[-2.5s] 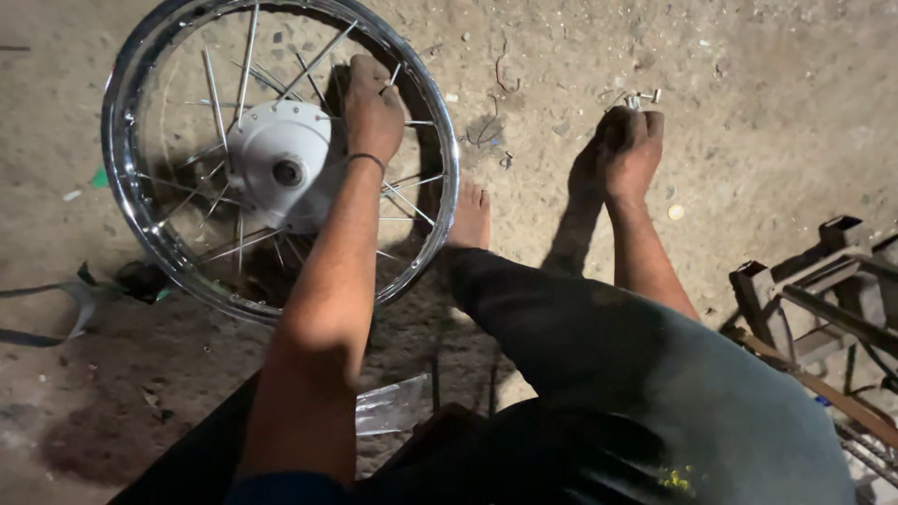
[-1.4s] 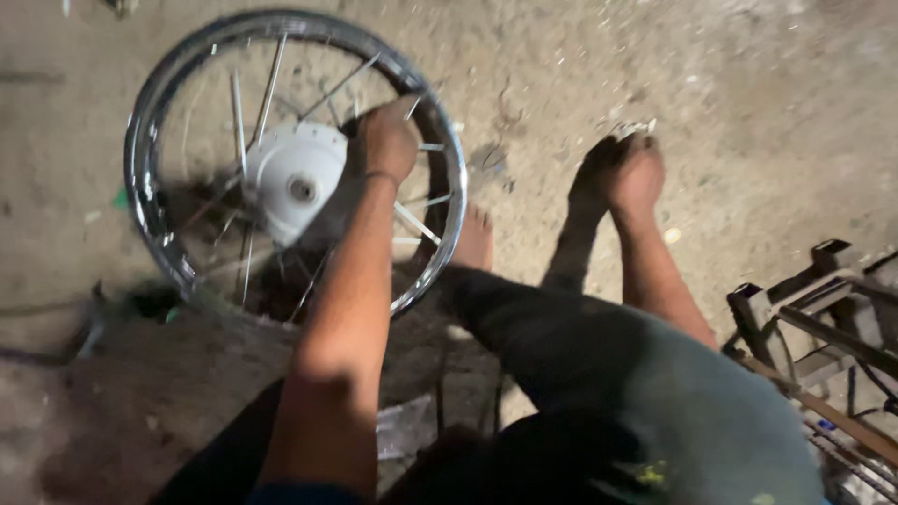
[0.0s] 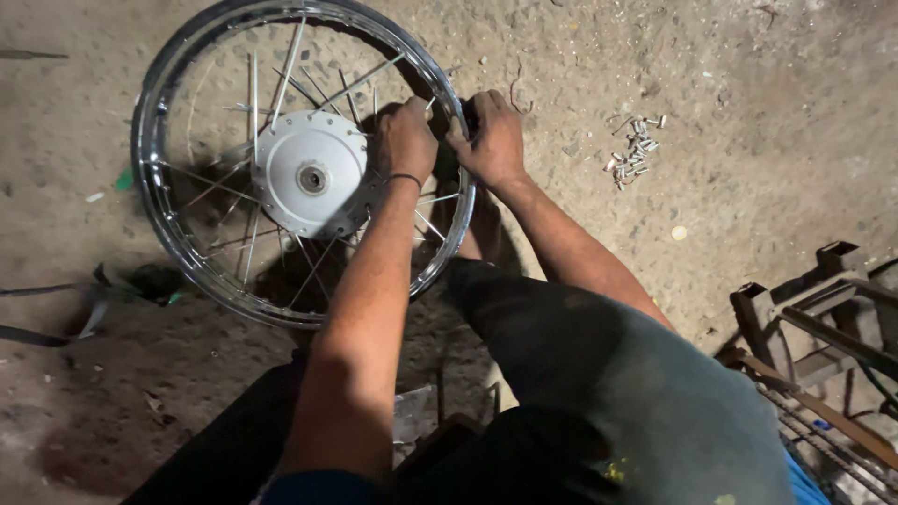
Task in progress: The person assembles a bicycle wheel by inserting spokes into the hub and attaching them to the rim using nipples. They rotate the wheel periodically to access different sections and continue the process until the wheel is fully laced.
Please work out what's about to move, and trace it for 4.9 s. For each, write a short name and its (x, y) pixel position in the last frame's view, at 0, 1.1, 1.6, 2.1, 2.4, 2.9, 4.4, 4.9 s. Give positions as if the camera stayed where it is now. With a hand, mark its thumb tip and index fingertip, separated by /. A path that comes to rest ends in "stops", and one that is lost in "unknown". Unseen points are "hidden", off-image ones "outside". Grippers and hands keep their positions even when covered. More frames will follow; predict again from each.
small metal spoke nipple: (456, 123) (450, 77) hidden hidden hidden hidden hidden hidden
left hand: (420, 121)/(425, 110) (422, 114)/(429, 104) (437, 89)/(432, 90) (442, 93)/(433, 93) (439, 90)/(433, 94) (433, 90)/(429, 90) (437, 94)/(428, 93) (444, 90)/(434, 97)
right hand: (453, 126)/(474, 115) (440, 78)/(436, 79) (482, 136)/(477, 146) (487, 176)/(478, 193) stops

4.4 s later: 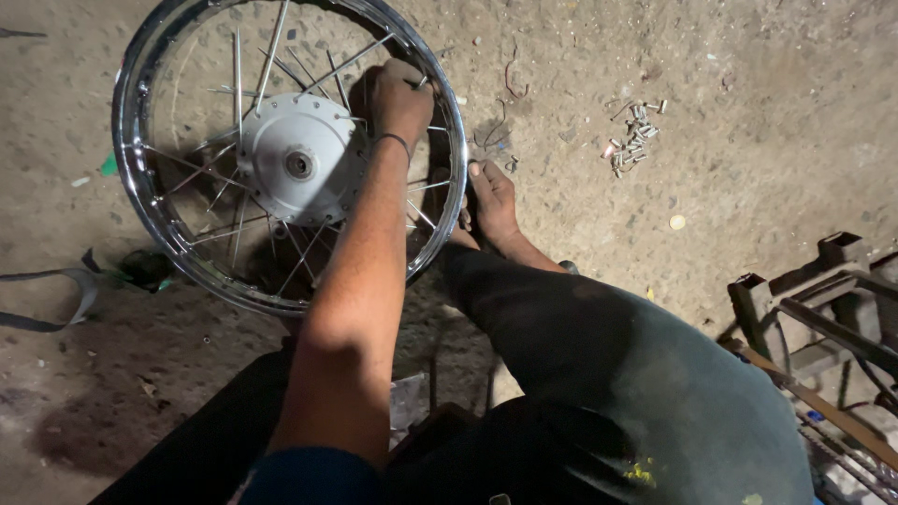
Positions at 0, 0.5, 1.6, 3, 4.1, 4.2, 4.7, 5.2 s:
chrome spoked wheel with silver hub: (293, 157) (293, 155) (300, 156) (280, 151) stops
small metal spoke nipple: hidden hidden hidden hidden hidden hidden (487, 126) (457, 122)
left hand: (427, 79)/(418, 78) (435, 75)/(425, 81) (289, 208)/(273, 215) (357, 105)/(348, 98) (423, 135)/(414, 127) (428, 130)/(420, 124) (428, 126)/(431, 121) (427, 126)/(432, 120)
right hand: (474, 167)/(467, 182) (475, 166)/(467, 182) (435, 88)/(441, 71) (437, 201)/(449, 174) (630, 109)/(637, 105) (629, 106)/(636, 105) (503, 124)/(496, 117) (451, 121)/(449, 123)

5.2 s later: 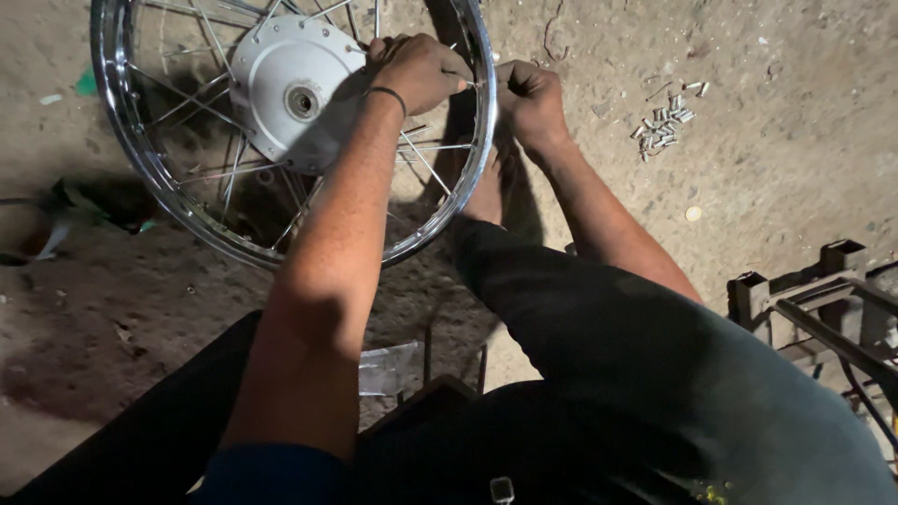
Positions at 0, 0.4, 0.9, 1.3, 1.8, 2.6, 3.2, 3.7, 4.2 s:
left hand: (460, 85)/(465, 79) (464, 87)/(468, 80) (473, 91)/(466, 84) (462, 81)/(453, 81) (457, 82)/(440, 85) (457, 82)/(440, 85) (455, 82)/(440, 88) (442, 74)/(427, 51) (429, 55)/(440, 50)
right hand: (489, 82)/(487, 84) (488, 90)/(487, 85) (485, 86)/(484, 96) (482, 79)/(475, 92) (486, 84)/(475, 97) (481, 65)/(481, 91) (478, 66)/(479, 91) (580, 67)/(583, 70) (695, 78)/(702, 79)

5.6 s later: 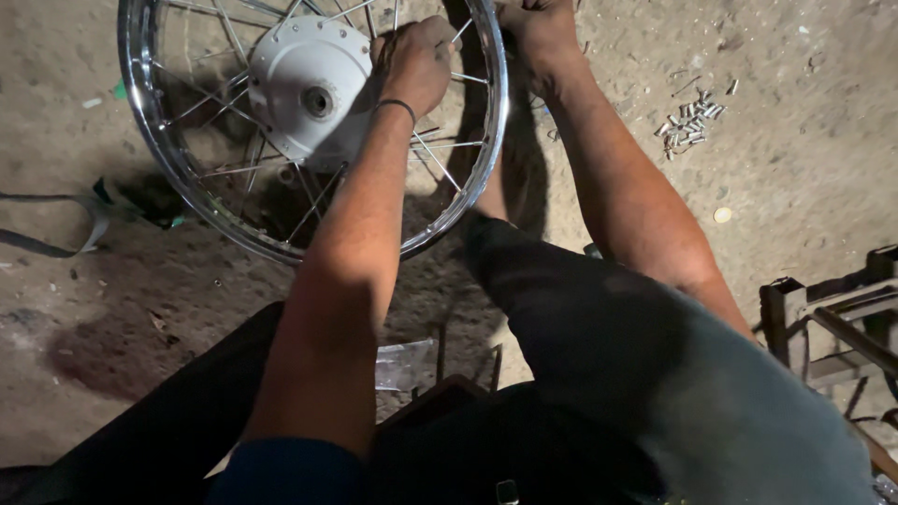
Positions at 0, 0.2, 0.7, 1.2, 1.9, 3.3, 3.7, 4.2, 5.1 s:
chrome spoked wheel with silver hub: (314, 90) (315, 89) (316, 90) (310, 79) (303, 87) (334, 114) (338, 117) (324, 90) (313, 88)
left hand: (452, 38)/(457, 31) (453, 37)/(458, 33) (456, 35)/(459, 29) (477, 15)/(464, 7) (455, 27)/(449, 23) (423, 7)/(432, 22) (421, 13)/(432, 30) (464, 30)/(460, 31) (467, 25)/(462, 14)
right hand: outside (482, 1)/outside (479, 4)/(482, 6) (523, 83)/(522, 83) (499, 123)/(485, 135) (493, 125)/(475, 132) (503, 121)/(489, 115) (502, 131)/(491, 148) (500, 123)/(490, 143)

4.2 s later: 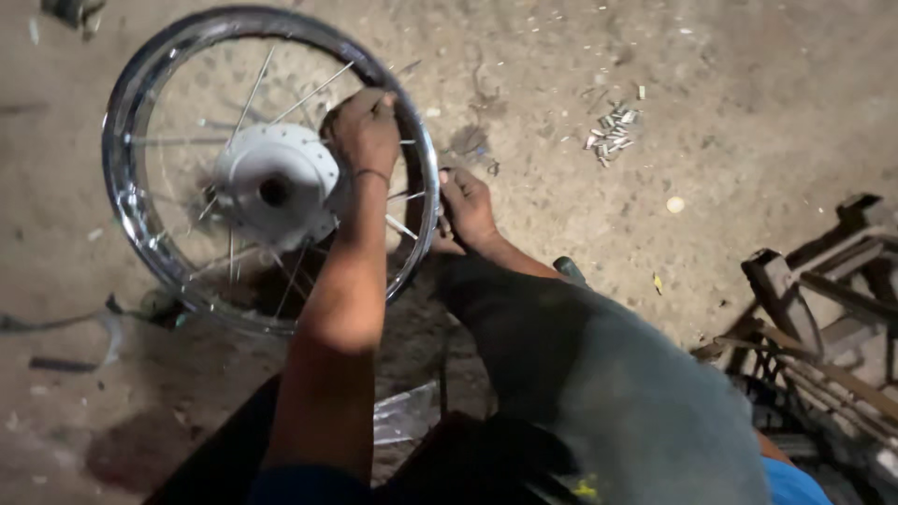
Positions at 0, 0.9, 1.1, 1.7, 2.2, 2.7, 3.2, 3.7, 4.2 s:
chrome spoked wheel with silver hub: (272, 178) (261, 179) (263, 180) (267, 182) (266, 181) (273, 180) (262, 185) (251, 182) (248, 181)
left hand: (386, 98)/(383, 99) (385, 94)/(378, 85) (387, 96)/(380, 91) (385, 93)/(382, 92) (353, 104)/(354, 93) (252, 234)/(247, 234) (205, 202)/(209, 202) (313, 131)/(310, 125) (342, 134)/(347, 94)
right hand: (443, 175)/(439, 192) (437, 169)/(434, 188) (440, 170)/(435, 186) (440, 171)/(437, 188) (441, 172)/(438, 189) (404, 104)/(421, 99) (415, 235)/(426, 221) (421, 215)/(435, 223) (640, 82)/(652, 80)

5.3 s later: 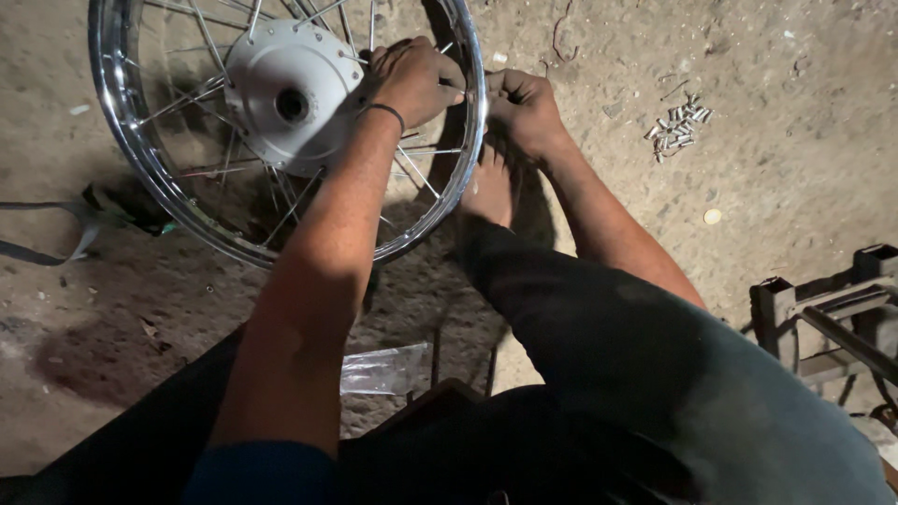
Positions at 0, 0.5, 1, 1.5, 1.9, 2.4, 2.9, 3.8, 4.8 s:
left hand: (460, 99)/(458, 87) (462, 97)/(458, 87) (461, 97)/(456, 87) (455, 84)/(450, 88) (457, 95)/(451, 92) (457, 85)/(451, 80) (435, 36)/(441, 17) (444, 30)/(442, 19) (443, 34)/(435, 27)
right hand: (477, 97)/(473, 91) (478, 91)/(475, 85) (475, 74)/(479, 100) (523, 84)/(525, 105) (691, 99)/(704, 95) (686, 83)/(698, 83) outside/(466, 8) (475, 34)/(460, 22) (492, 134)/(483, 146)

